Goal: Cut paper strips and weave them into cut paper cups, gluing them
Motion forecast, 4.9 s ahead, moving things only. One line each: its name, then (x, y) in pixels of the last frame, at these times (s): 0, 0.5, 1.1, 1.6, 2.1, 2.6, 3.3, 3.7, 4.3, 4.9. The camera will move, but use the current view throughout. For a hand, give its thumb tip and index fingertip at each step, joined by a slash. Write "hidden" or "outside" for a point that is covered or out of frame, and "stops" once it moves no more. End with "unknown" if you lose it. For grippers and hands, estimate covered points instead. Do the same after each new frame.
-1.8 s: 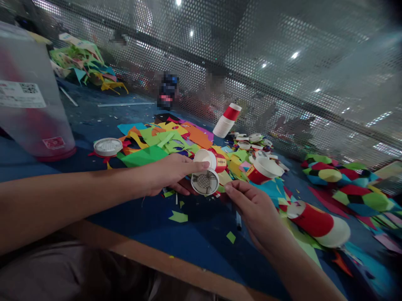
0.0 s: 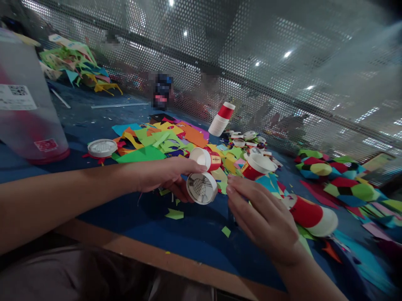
white cut cup bottom with a drawing: (202, 187) (203, 186) (202, 179) (207, 177) stops
green paper strip with blue band: (218, 180) (219, 183) (219, 187) (224, 183) stops
left hand: (215, 169)/(207, 184) (209, 164)/(208, 188) (211, 160)/(208, 177) (206, 158)/(208, 173) (207, 158)/(211, 172) (209, 160)/(212, 176) (207, 157)/(210, 171) stops
right hand: (231, 197)/(220, 195) (227, 210)/(213, 210) (222, 189)/(219, 194) (229, 186)/(228, 192) (230, 184)/(229, 189) (223, 183)/(220, 186) (228, 180)/(227, 183) (221, 182)/(218, 181) (228, 180)/(227, 181) (220, 182)/(218, 180)

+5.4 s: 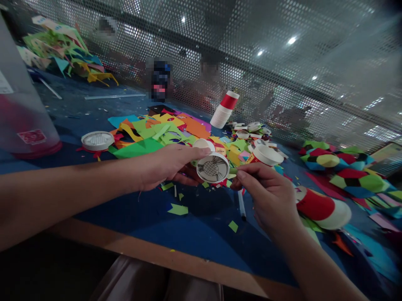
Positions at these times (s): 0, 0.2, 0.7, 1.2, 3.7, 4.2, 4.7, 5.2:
white cut cup bottom with a drawing: (212, 168) (214, 172) (215, 190) (202, 195) stops
green paper strip with blue band: (232, 176) (230, 171) (227, 158) (226, 160) (209, 168) (204, 176) (205, 193) (199, 193)
left hand: (215, 150)/(214, 163) (222, 156)/(215, 164) (217, 186)/(209, 170) (223, 177)/(218, 167) (206, 169)/(207, 159) (201, 180)/(199, 167) (204, 201)/(203, 188) (200, 216)/(213, 187)
right hand: (235, 172)/(234, 173) (232, 173)/(230, 176) (251, 165)/(251, 163) (253, 168)/(252, 162) unknown

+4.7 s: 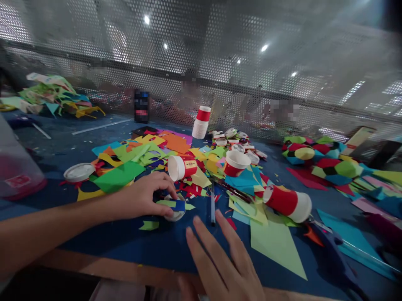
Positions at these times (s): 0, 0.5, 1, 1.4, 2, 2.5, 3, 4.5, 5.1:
white cut cup bottom with a drawing: (175, 211) (175, 211) (171, 210) (176, 215) (174, 212) (173, 212) (172, 215) (174, 198) (176, 190)
green paper strip with blue band: (177, 205) (171, 206) (172, 209) (174, 216) (178, 234) (177, 236) (177, 241) (188, 213) (237, 222)
left hand: (174, 213)/(176, 200) (168, 228)/(182, 199) (167, 225)/(182, 205) (176, 206)/(177, 208) (172, 209)/(174, 191) (173, 202)/(180, 189) (173, 204)/(185, 193) (171, 191)/(173, 178) (170, 189)/(175, 161)
right hand: (185, 269)/(183, 235) (170, 247)/(173, 213) (171, 246)/(173, 214) (180, 229)/(175, 221) (182, 214)/(178, 217) (181, 214)/(178, 209) (180, 218)/(179, 220) (184, 215)/(184, 223) (226, 219)/(221, 217)

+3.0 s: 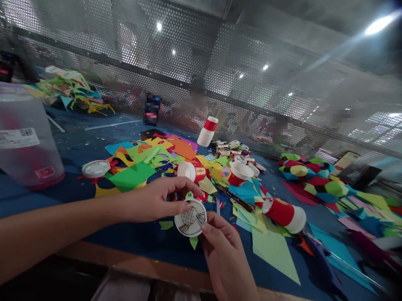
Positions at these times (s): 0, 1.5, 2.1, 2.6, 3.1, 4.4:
white cut cup bottom with a drawing: (190, 217) (190, 202) (189, 194) (175, 189) stops
green paper strip with blue band: (193, 242) (200, 217) (246, 229) (190, 241) stops
left hand: (194, 208)/(201, 198) (192, 195)/(191, 184) (187, 193)/(189, 167) (178, 186)/(183, 182) unknown
right hand: (201, 220)/(197, 222) (200, 219)/(198, 226) (238, 224)/(232, 223) (227, 260)/(219, 242) (176, 290)/(182, 255) (246, 280)/(235, 272)

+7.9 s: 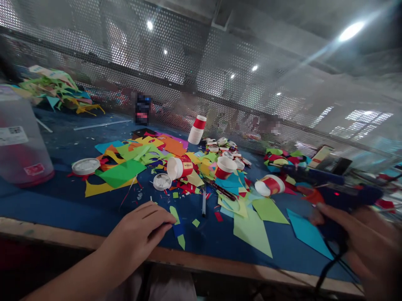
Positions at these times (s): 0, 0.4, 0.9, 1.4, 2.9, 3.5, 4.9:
dark blue hot glue gun: (339, 201) (234, 226) (223, 227) (222, 226) (223, 226) (223, 223) (319, 208)
small blue paper strip: hidden (165, 230) (162, 233) (162, 232) (167, 243) stops
left hand: (168, 220)/(176, 224) (164, 227)/(168, 228) (162, 225)/(166, 228) (160, 227)/(168, 227) (160, 242)/(174, 241) (160, 244)/(173, 240) (162, 246)/(170, 244)
right hand: (310, 197)/(320, 211) (235, 248)/(234, 241) (221, 244)/(227, 248) (220, 243)/(229, 250) (224, 246)/(234, 251) (225, 245)/(225, 248) (306, 206)/(310, 218)

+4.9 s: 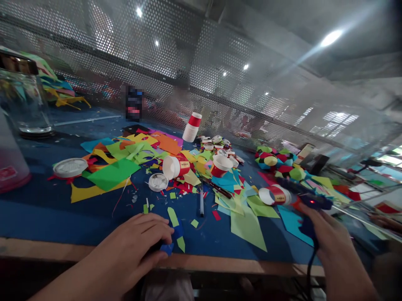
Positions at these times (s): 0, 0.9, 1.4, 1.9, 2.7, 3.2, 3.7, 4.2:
dark blue hot glue gun: (311, 203) (311, 219) (303, 224) (290, 231) stops
small blue paper strip: (166, 247) (167, 249) (167, 249) (169, 245) (184, 230) (186, 236) (181, 232) (179, 233)
left hand: (162, 249)/(171, 247) (160, 248)/(171, 245) (161, 251)/(170, 247) (159, 246)/(170, 241) (170, 228)/(181, 228) (168, 255)/(171, 247) (163, 239)/(176, 243) (172, 250)/(180, 240)
right hand: (298, 201)/(301, 211) (302, 215)/(300, 218) unknown

